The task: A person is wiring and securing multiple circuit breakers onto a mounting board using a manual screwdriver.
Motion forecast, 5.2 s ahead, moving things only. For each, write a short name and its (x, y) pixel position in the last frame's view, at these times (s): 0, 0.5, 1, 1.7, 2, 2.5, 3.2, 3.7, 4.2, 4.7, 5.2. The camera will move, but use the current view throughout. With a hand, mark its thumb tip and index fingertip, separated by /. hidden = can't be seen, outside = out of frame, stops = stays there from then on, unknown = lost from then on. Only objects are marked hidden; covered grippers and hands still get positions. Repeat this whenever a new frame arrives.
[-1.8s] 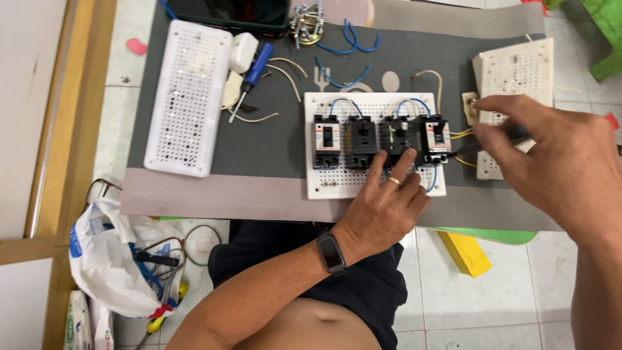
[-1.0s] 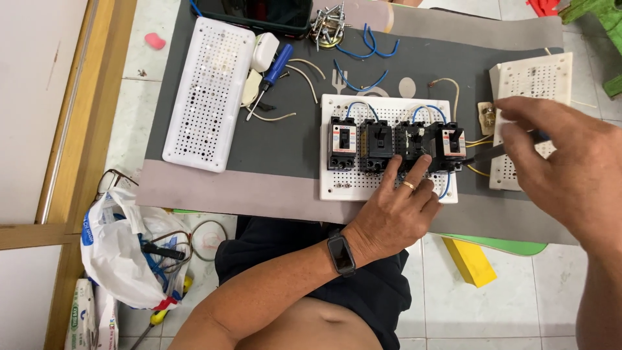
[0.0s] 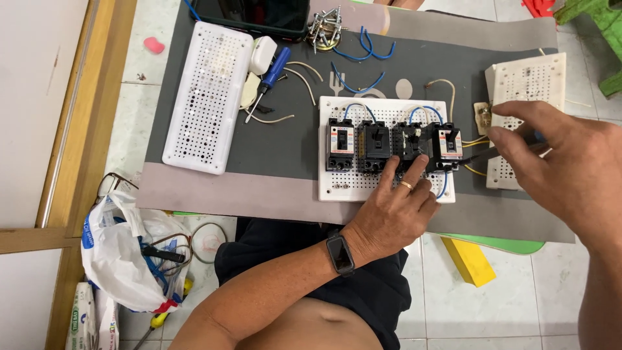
dark-shafted screwdriver with blue and black handle: (501, 151) (504, 151) (509, 149) (506, 150) (500, 149) (508, 154) (496, 154) (498, 151) (495, 149) (505, 147) (525, 150)
left hand: (430, 194)/(425, 201) (431, 195)/(427, 201) (446, 201)/(434, 199) (449, 202)/(432, 201) (447, 201)/(429, 201) (446, 203)/(430, 200) (442, 197)/(437, 193) (435, 197)/(430, 193) (434, 198)/(428, 200) (435, 200)/(435, 198) (451, 200)/(439, 202)
right hand: (495, 126)/(500, 114) (500, 137)/(489, 110) (504, 130)/(501, 111) (505, 128)/(506, 107) (500, 152)/(488, 110) (487, 150)/(482, 113) (496, 141)/(487, 119) (498, 139)/(497, 105) (509, 136)/(499, 100) (508, 139)/(490, 108) (517, 137)/(501, 108)

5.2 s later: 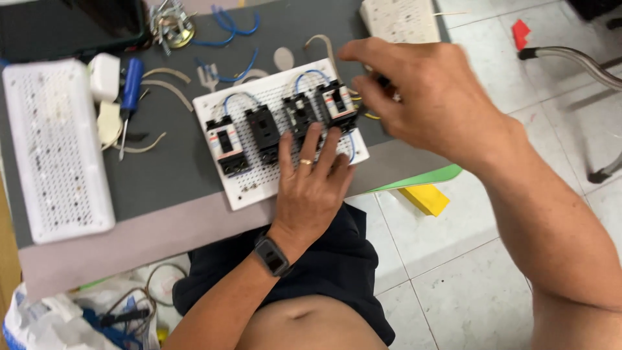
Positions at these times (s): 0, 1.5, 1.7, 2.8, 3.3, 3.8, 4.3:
dark-shafted screwdriver with blue and black handle: (377, 89) (369, 98) (368, 97) (368, 93) (371, 97) (364, 97) (361, 100)
left hand: (352, 159)/(341, 165) (339, 158)/(336, 159) (338, 159)/(335, 159) (345, 159)/(339, 158) (335, 158)/(334, 159) stops
right hand: (365, 78)/(336, 54) (360, 87)/(345, 62) (371, 77)/(351, 59) (365, 84)/(338, 62) (357, 73)/(365, 68) (364, 81)/(336, 56) (350, 90)/(335, 65)

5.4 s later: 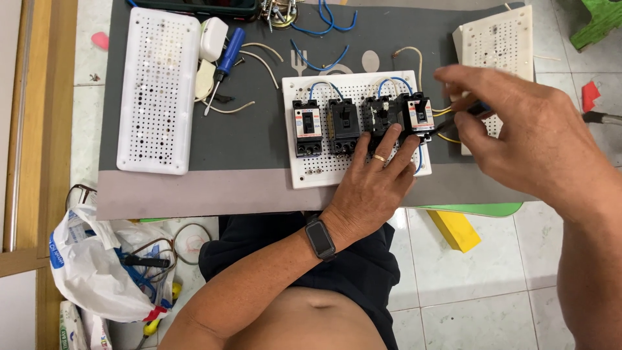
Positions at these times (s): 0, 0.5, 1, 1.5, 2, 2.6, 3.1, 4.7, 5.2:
dark-shafted screwdriver with blue and black handle: (459, 119) (464, 119) (468, 119) (476, 127) (468, 127) (467, 131) (465, 131) (461, 112) (469, 101)
left hand: (409, 170)/(405, 169) (414, 169)/(406, 168) outside/(246, 11) outside (249, 56)/(245, 54) outside/(246, 9) (250, 2)/(253, 8) unknown
right hand: (470, 112)/(443, 78) (462, 97)/(453, 76) (471, 111)/(457, 76) (484, 119)/(473, 80) (462, 116)/(455, 93) (460, 120)/(453, 99) (463, 118)/(459, 98) (468, 104)/(452, 74) (480, 91)/(451, 61)

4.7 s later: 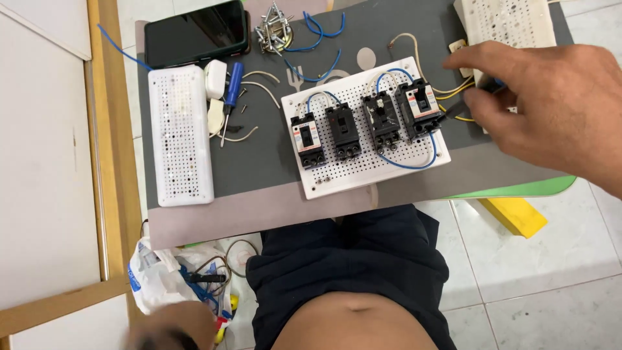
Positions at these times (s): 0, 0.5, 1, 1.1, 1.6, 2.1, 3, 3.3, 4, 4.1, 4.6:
dark-shafted screwdriver with blue and black handle: (473, 98) (473, 88) (472, 100) (473, 102) (469, 109) (474, 106) (469, 108) (469, 108) (476, 97) (477, 97) (490, 93)
right hand: (480, 87)/(454, 59) (484, 74)/(443, 49) (474, 94)/(443, 78) (459, 81)/(442, 74) (466, 107)/(431, 79) (459, 95)/(452, 61) (467, 104)/(427, 84) (474, 98)/(448, 80) (469, 81)/(451, 56) (473, 94)/(445, 66) (477, 79)/(473, 68)

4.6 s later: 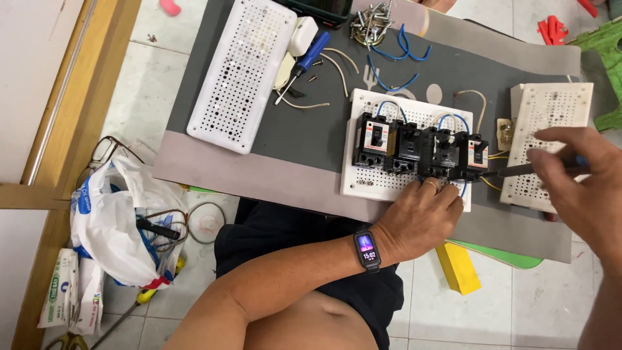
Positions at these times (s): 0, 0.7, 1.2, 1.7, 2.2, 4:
dark-shafted screwdriver with blue and black handle: (539, 167) (537, 169) (525, 171) (528, 169) (530, 167) (534, 153)
left hand: (445, 196)/(444, 209) (446, 193)/(449, 208) (466, 192)/(464, 207) (458, 192)/(459, 207) (457, 196)/(444, 209) (404, 294)/(408, 254)
right hand: (535, 152)/(536, 142) (535, 153)/(532, 137) (521, 152)/(548, 167) (540, 159)/(531, 144) (529, 152)/(535, 139) (534, 140)/(529, 118)

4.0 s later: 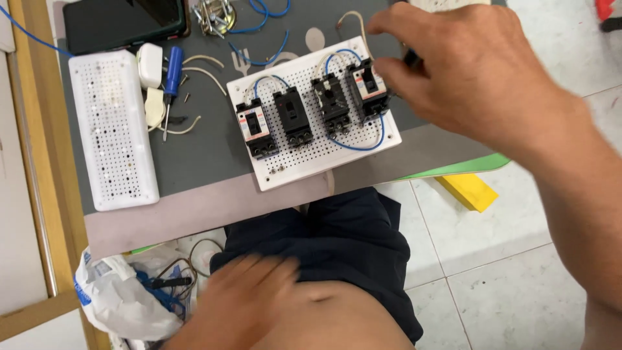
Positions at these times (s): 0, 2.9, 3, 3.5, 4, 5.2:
left hand: (329, 276)/(328, 232) outside/(503, 129) (395, 192)/(362, 197) (383, 127)/(372, 151) (383, 129)/(371, 153) (390, 132)/(372, 151)
right hand: (399, 53)/(379, 33) (408, 51)/(390, 26) (389, 48)/(386, 26) (422, 52)/(392, 29) (390, 53)/(392, 32) (394, 63)/(380, 40)

